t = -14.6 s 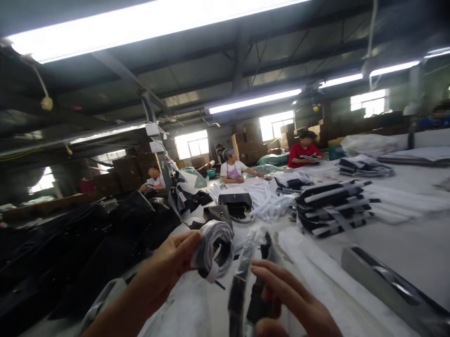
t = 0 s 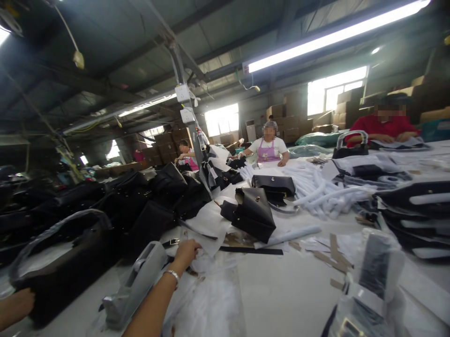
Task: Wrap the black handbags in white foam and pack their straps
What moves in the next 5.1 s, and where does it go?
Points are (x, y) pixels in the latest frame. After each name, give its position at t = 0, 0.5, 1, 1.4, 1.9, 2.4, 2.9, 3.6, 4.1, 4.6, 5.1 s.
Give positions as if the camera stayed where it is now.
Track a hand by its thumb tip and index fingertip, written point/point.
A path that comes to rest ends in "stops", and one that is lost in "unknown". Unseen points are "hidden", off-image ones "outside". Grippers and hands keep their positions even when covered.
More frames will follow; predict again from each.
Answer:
hang tags on a string: hidden (191, 255) (209, 252) outside hidden hidden hidden outside outside outside outside
left hand: (202, 250)/(199, 246) (199, 242)/(196, 239) (207, 212)/(209, 207) (274, 258)/(268, 233) (370, 308)/(324, 277) unknown

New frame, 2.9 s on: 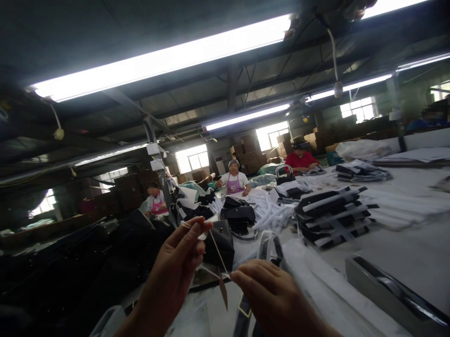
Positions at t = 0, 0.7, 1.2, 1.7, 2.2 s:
hang tags on a string: (224, 288) (271, 302) outside outside outside
left hand: (204, 228)/(200, 220) (231, 270)/(233, 268) outside/(265, 322) (218, 301)/(224, 304) (236, 318)/(234, 294)
right hand: (246, 286)/(231, 282) (286, 293)/(286, 313) (251, 316)/(251, 336) outside/(263, 323) outside/(254, 336)

